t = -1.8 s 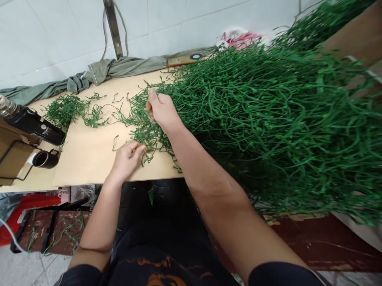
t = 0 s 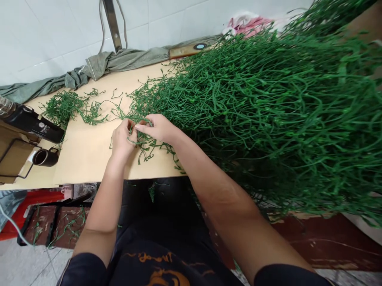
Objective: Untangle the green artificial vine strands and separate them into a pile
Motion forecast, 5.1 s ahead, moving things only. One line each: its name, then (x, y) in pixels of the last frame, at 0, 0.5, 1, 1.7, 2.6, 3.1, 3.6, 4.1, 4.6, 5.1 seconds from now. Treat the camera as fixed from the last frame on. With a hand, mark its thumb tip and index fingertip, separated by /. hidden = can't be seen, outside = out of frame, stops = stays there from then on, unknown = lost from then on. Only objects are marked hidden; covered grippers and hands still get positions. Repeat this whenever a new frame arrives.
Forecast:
tangled bunch of green vine strands: (141, 121) (141, 125) (139, 126) (147, 114) (146, 117) (153, 117) (145, 124) (141, 124) stops
single green vine strand: hidden hidden hidden hidden hidden hidden hidden (129, 135) (65, 159) hidden
left hand: (135, 128)/(133, 129) (131, 129)/(132, 132) (134, 128)/(134, 138) (137, 130)/(136, 137) (147, 130)/(146, 144) (159, 145)/(157, 146) (141, 148)/(133, 136) (136, 128)/(134, 122) (62, 167)/(74, 179) unknown
right hand: (137, 128)/(143, 130) (137, 112)/(145, 122) (134, 121)/(136, 124) (152, 63)/(155, 84) (150, 91)/(146, 103) (163, 71)/(161, 84) (172, 81)/(159, 92) (149, 114)/(146, 116) (124, 179)/(118, 160) (139, 156)/(138, 149)

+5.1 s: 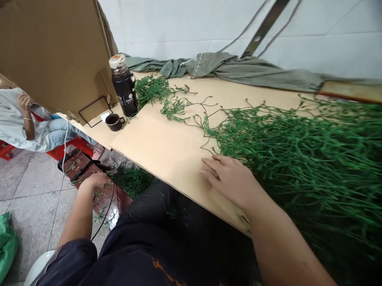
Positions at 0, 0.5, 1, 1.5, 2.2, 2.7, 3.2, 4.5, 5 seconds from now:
tangled bunch of green vine strands: (230, 135) (230, 135) (211, 120) (197, 136) (205, 130) (201, 123) (198, 127) (244, 116) (225, 114)
right hand: (204, 168)/(203, 160) (179, 114)/(192, 102) (203, 90)/(203, 95) (198, 127)/(200, 132) (213, 132)/(219, 129) (222, 119)/(217, 131) (227, 110)/(230, 123) (294, 62)/(275, 90) (256, 77)/(243, 99)

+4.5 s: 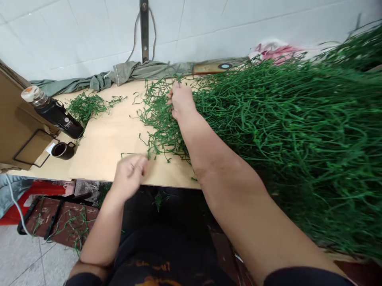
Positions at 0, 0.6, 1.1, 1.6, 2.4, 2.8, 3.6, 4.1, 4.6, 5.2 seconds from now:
tangled bunch of green vine strands: (160, 111) (146, 116) (142, 116) (158, 119) (148, 116) (135, 127) (135, 131) stops
left hand: (145, 154)/(143, 172) (139, 137)/(125, 119) (153, 137)/(152, 153) (155, 154)/(153, 166) (150, 144)/(149, 145) (133, 140)/(134, 135) (141, 144)/(143, 148) (139, 147)/(142, 155) (133, 146)/(135, 159) (144, 149)/(142, 162)
right hand: (161, 74)/(163, 92) (144, 90)/(146, 105) (146, 92)/(146, 107) (168, 69)/(164, 89) (142, 104)/(141, 113) (129, 123)/(134, 133) (132, 128)/(143, 136) (140, 121)/(148, 129) unknown

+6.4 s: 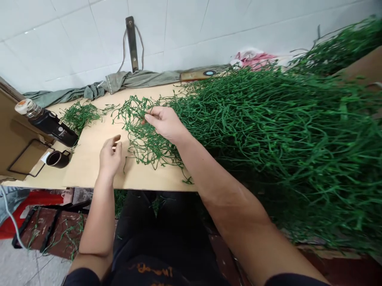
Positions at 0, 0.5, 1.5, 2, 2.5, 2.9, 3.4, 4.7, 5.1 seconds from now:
tangled bunch of green vine strands: (142, 126) (123, 134) (135, 138) (138, 140) (147, 130) (141, 136) (140, 138) (137, 135) (137, 136)
left hand: (124, 142)/(124, 137) (110, 119)/(123, 119) (133, 149)/(125, 140) (146, 162)/(145, 171) (151, 168)/(151, 177) (131, 144)/(126, 136) (128, 135)/(129, 146) (137, 133)/(137, 147) (137, 131)/(138, 136)
right hand: (142, 117)/(145, 123) (134, 150)/(143, 154) (143, 146)/(150, 150) (146, 129)/(152, 137) unknown

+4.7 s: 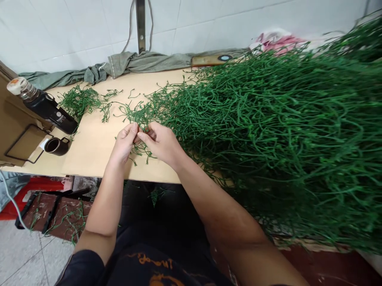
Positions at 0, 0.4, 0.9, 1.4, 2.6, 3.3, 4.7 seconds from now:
tangled bunch of green vine strands: (140, 123) (140, 124) (131, 120) (142, 118) (143, 118) (128, 119) (142, 119)
left hand: (140, 120)/(139, 136) (140, 118)/(141, 124) (118, 102)/(119, 114) (135, 110)/(133, 118) (137, 114)/(136, 118) (120, 112)/(119, 120) (140, 115)/(140, 122)
right hand: (139, 135)/(148, 137) (143, 135)/(153, 143) (129, 158)/(140, 165) (146, 129)/(143, 124) (145, 126)/(142, 131) (141, 151)/(141, 159) (143, 132)/(142, 132)

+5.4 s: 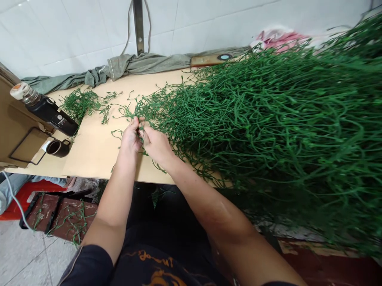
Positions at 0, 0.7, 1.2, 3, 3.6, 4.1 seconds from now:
tangled bunch of green vine strands: (141, 119) (146, 113) (144, 112) (147, 118) (152, 121) (151, 123)
left hand: (136, 115)/(142, 117) (143, 94)/(151, 104) (135, 91)/(143, 107) (146, 93)/(136, 116) (145, 93)/(136, 116) (150, 106)/(146, 119)
right hand: (142, 132)/(139, 134) (152, 125)/(153, 134) (147, 131)/(154, 140) unknown

